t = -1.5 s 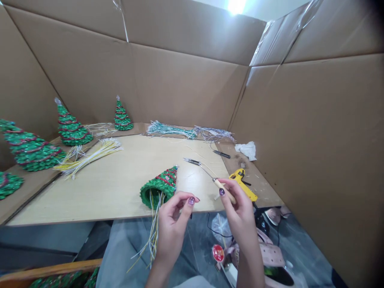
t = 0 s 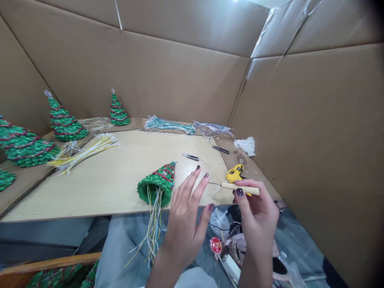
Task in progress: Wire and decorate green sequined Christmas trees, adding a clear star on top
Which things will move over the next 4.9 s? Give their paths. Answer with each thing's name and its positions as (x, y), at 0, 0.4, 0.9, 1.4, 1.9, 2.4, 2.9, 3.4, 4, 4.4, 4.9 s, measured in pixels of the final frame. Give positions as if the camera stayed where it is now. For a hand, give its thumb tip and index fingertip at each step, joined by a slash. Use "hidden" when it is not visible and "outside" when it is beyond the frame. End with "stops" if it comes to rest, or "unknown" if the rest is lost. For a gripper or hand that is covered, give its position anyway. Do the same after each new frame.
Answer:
wooden-handled awl: (234, 186) (226, 196) (220, 198) (226, 195) (257, 181) (268, 186) (275, 194) (240, 183) (176, 186) (176, 182) (181, 183)
left hand: (206, 202)/(209, 178) (205, 197)/(208, 181) (199, 196)/(205, 196) (196, 199)/(203, 201) (176, 199)/(183, 206) (214, 209)/(214, 214) (213, 207)/(215, 199) (159, 186)/(161, 179) (163, 188)/(162, 172) (165, 187)/(162, 172) (169, 188)/(165, 175)
right hand: (237, 190)/(236, 186) (230, 198)/(228, 195) (226, 201)/(223, 197) (229, 198)/(228, 194) (253, 181)/(252, 180) (273, 184)/(273, 186) (281, 188)/(279, 191) (238, 180)/(240, 180) (170, 191)/(163, 183) (172, 185)/(166, 182) (176, 183)/(171, 180)

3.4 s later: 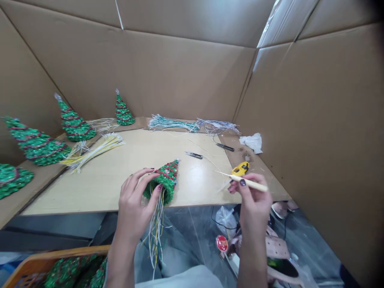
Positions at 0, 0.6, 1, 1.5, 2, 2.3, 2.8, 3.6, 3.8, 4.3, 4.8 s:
wooden-handled awl: (243, 182) (175, 182) (171, 179) (173, 182) (210, 177) (218, 178) (268, 211) (226, 219) (223, 222) (228, 223) (248, 205)
left hand: (160, 184)/(162, 177) (165, 186)/(164, 170) (167, 185)/(163, 170) (171, 186)/(167, 173) (167, 184)/(170, 177) (167, 183)/(169, 177) (166, 183)/(169, 177) (166, 182)/(168, 177) stops
right hand: (241, 179)/(243, 178) (171, 188)/(164, 181) (174, 183)/(167, 180) (177, 181)/(172, 178) (215, 176)/(212, 173) (221, 176)/(218, 172) (283, 209)/(268, 207) (229, 213)/(226, 214) (227, 216)/(223, 218) (238, 220)/(235, 223) (261, 199)/(254, 201)

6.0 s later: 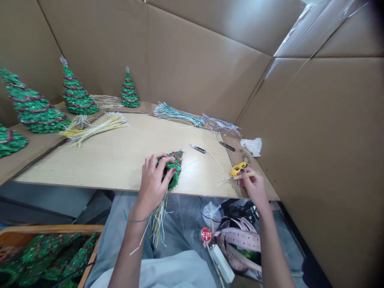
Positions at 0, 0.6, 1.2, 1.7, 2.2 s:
wooden-handled awl: (239, 177) (230, 172) (231, 165) (222, 167) (196, 167)
right hand: (240, 170)/(239, 176) (233, 168)/(230, 172) (232, 165)/(229, 164) (222, 169)/(217, 166) (213, 176)/(216, 163)

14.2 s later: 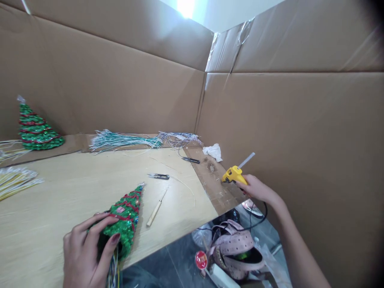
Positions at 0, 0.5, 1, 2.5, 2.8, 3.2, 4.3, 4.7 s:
green sequined tree with dangling wires: (124, 219) (124, 219) hidden (116, 217) (116, 218) (108, 221) stops
yellow hot glue gun: (235, 176) (235, 184) (197, 184) (193, 187) stops
thin yellow wire: (183, 184) (183, 184) (183, 184) (183, 184) (183, 184) (183, 184) (193, 160) (189, 171)
right hand: (233, 183)/(241, 189) (233, 190)/(234, 191) (198, 190)/(202, 184) (117, 243)/(110, 224) (112, 240)/(105, 224) (166, 195)/(161, 186) (184, 157)/(184, 153) (192, 169)/(183, 170)

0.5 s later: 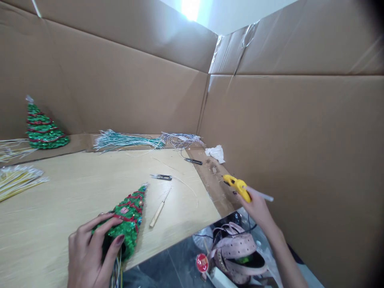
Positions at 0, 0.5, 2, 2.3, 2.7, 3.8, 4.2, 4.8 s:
green sequined tree with dangling wires: (128, 219) hidden (120, 217) (120, 218) (112, 220) (111, 220) (111, 222) (112, 215)
yellow hot glue gun: (238, 186) (199, 185) (196, 188) stops
thin yellow wire: (185, 185) (185, 185) (185, 185) (185, 185) (185, 185) (196, 161) (192, 172) (167, 226)
right hand: (236, 192)/(237, 193) (200, 192)/(204, 185) (121, 243)/(114, 224) (117, 240)/(109, 224) (169, 196)/(164, 187) (188, 158)/(187, 154) (195, 170)/(186, 171) unknown

